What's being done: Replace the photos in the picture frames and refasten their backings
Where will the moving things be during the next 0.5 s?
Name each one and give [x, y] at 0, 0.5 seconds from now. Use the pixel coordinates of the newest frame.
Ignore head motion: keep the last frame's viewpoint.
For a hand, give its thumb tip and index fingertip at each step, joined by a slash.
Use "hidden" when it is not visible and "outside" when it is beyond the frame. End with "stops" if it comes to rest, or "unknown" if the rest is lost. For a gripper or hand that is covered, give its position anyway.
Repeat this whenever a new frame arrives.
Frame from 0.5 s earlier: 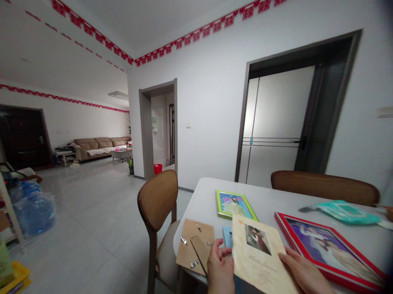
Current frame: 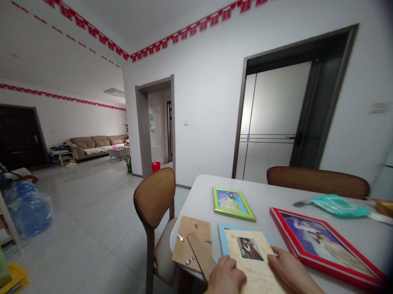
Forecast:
cream paper insert with small photo: [253, 260] [253, 269]
left hand: outside/[250, 283] outside/[235, 268]
right hand: [269, 253]/[262, 250] [260, 253]/[265, 250]

